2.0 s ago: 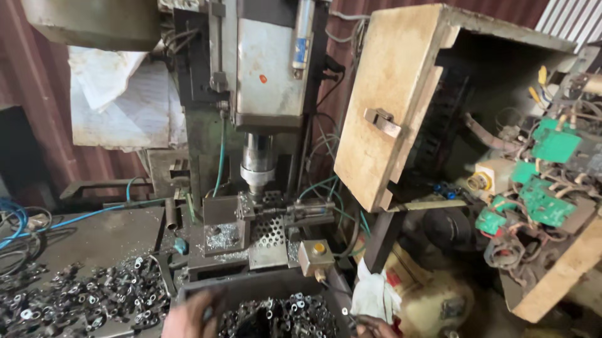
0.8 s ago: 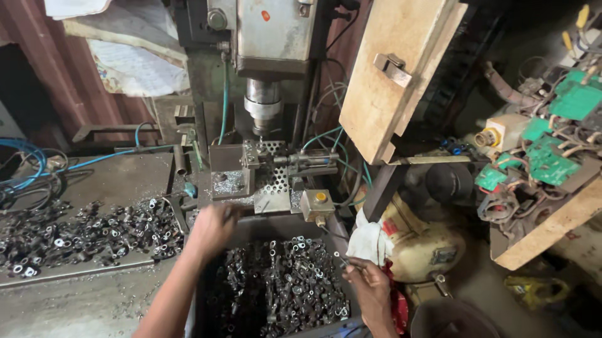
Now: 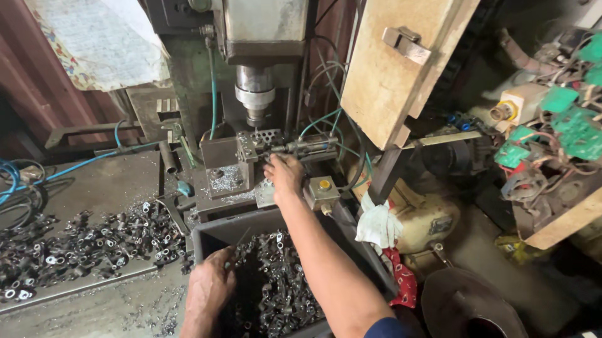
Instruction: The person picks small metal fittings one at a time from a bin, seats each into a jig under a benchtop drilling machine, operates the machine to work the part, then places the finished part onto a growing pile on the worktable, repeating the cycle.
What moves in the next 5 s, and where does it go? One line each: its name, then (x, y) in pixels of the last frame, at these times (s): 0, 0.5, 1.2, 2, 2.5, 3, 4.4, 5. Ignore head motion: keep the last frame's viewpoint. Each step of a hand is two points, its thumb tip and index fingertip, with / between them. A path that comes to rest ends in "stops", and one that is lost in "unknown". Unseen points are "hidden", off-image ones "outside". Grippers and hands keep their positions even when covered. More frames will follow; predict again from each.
thin metal file: (241, 240) (240, 238) (222, 231) (185, 270) (165, 292) (162, 290) (250, 248) (245, 249)
left hand: (229, 267)/(232, 250) (228, 265)/(231, 248) (215, 260)/(216, 245) (159, 272)/(168, 257) (157, 329)/(162, 303) (169, 313)/(169, 296) (257, 265)/(255, 257) (242, 164)/(236, 168)
right hand: (272, 156)/(272, 155) (282, 180)/(284, 164) (313, 278)/(319, 253) (314, 281)/(315, 268) (311, 281)/(314, 270) (309, 282)/(311, 268) (356, 262)/(356, 256) (348, 277)/(348, 268)

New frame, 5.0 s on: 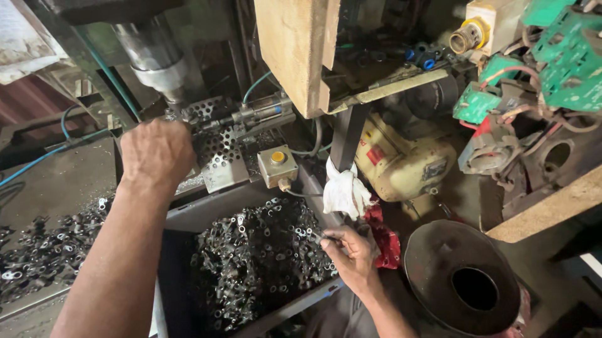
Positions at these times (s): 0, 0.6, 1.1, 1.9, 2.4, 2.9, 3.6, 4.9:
thin metal file: (205, 234) (205, 233) (200, 237) (200, 227) (186, 226) (143, 239) (131, 273) (265, 242)
small metal fitting: (315, 236) (308, 230) (215, 151) (188, 123) stops
left hand: (176, 142)/(173, 148) (195, 245)/(194, 238) (191, 261)/(192, 243) (192, 263)/(189, 239) (183, 260)/(186, 239) (149, 260)/(147, 248) (139, 304)/(138, 281) (262, 264)/(263, 254)
right hand: (325, 245)/(325, 234) (319, 230)/(319, 222) (230, 148)/(231, 145) (250, 162)/(254, 142) (266, 207)/(272, 175) (264, 274)/(264, 253) (264, 270)/(264, 254) (274, 262)/(271, 243)

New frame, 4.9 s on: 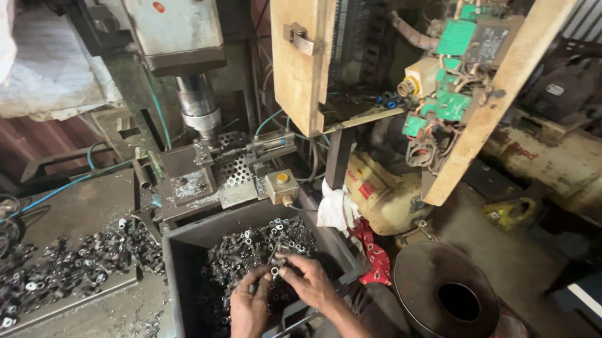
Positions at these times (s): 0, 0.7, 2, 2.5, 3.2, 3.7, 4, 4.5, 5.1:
thin metal file: (271, 257) (225, 199) (212, 243) (213, 242) (207, 236) (131, 273) (144, 276) (164, 281) (149, 299)
small metal fitting: (277, 268) (292, 250) (249, 211) (227, 161) (212, 153) stops
left hand: (268, 277)/(269, 268) (216, 222)/(215, 216) (203, 272)/(203, 257) (203, 270)/(203, 255) (201, 264)/(200, 247) (139, 288)/(136, 281) (155, 275)/(161, 268) (163, 317)/(164, 299) (156, 320)/(152, 300)
right hand: (280, 270)/(278, 254) (292, 260)/(293, 253) (263, 215)/(259, 211) (236, 157)/(236, 157) (277, 186)/(285, 177) (272, 275)/(275, 258) (277, 273)/(278, 263) stops

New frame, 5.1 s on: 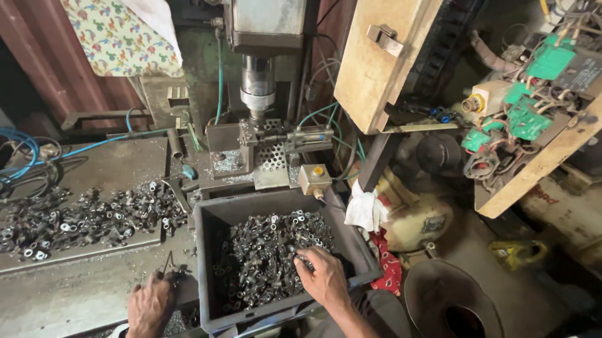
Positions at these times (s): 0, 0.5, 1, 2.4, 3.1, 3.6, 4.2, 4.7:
thin metal file: (167, 264) (154, 269) hidden (245, 199) (241, 218) (242, 216) (232, 209) (145, 246)
small metal fitting: hidden hidden (312, 242) (302, 248) (267, 150) (259, 138) stops
left hand: (170, 285)/(169, 265) (164, 274)/(161, 269) (298, 259)/(298, 244) (228, 206)/(227, 200) (228, 241)/(229, 228) (229, 241)/(230, 226) (221, 237)/(227, 221) (153, 262)/(150, 257)
right hand: (297, 260)/(300, 252) (296, 262)/(300, 253) (308, 250)/(303, 242) (300, 260)/(303, 254) (273, 153)/(275, 152) (271, 164)/(274, 154) (304, 216)/(312, 194) (290, 270)/(292, 254)

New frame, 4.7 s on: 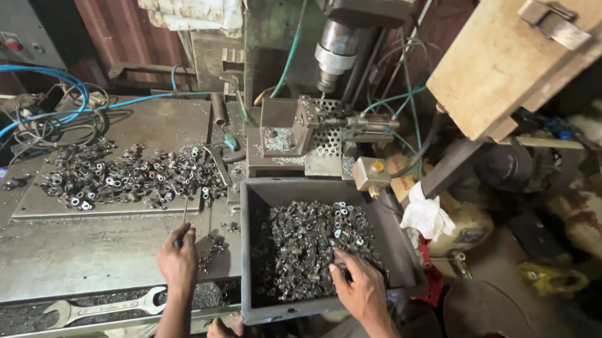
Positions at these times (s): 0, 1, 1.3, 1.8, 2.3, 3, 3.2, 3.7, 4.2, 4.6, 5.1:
thin metal file: (185, 212) (203, 199) (261, 211) (149, 268) outside outside outside (168, 222) (226, 227) (276, 231) (344, 237)
left hand: (191, 229)/(188, 223) (211, 219)/(205, 213) (256, 245)/(255, 237) (167, 291)/(161, 285) outside outside outside/(184, 332) (185, 252)/(183, 241) (211, 205)/(216, 191) (187, 237)/(192, 224) (336, 261)/(344, 243)
right hand: (333, 266)/(338, 249) (333, 271)/(342, 249) (332, 265)/(338, 246) (339, 263)/(341, 245) (339, 276)/(339, 259) (337, 276)/(338, 265) (334, 273)/(336, 261) (332, 270)/(335, 258) (336, 272)/(340, 260) (330, 268)/(335, 255) (345, 253)/(340, 240)

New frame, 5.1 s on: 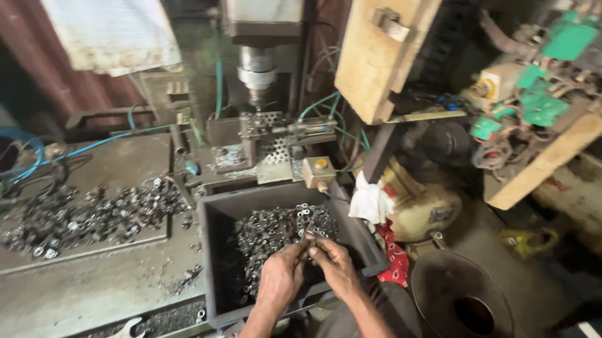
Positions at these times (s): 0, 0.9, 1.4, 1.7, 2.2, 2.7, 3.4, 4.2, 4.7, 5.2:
thin metal file: (303, 235) (260, 220) (239, 213) (242, 212) (243, 211) (234, 206) (177, 271) (187, 257) (240, 247) (272, 252)
small metal fitting: (309, 241) (307, 240) (290, 218) (273, 160) (268, 136) (262, 129) stops
left hand: (299, 259)/(303, 240) (246, 148)/(248, 148) (228, 233)/(228, 226) (231, 238)/(232, 224) (233, 238)/(233, 223) (227, 234)/(231, 216) (185, 287)/(182, 274) (195, 274)/(191, 261) (240, 269)/(239, 257) (267, 267)/(269, 256)
right hand: (309, 250)/(305, 240) (305, 257)/(305, 245) (300, 224)/(296, 219) (279, 158)/(280, 157) (272, 136)/(273, 136) (314, 169)/(319, 156) (309, 258)/(314, 244) (305, 258)/(310, 246) (283, 273)/(284, 247) (284, 279)/(282, 268)

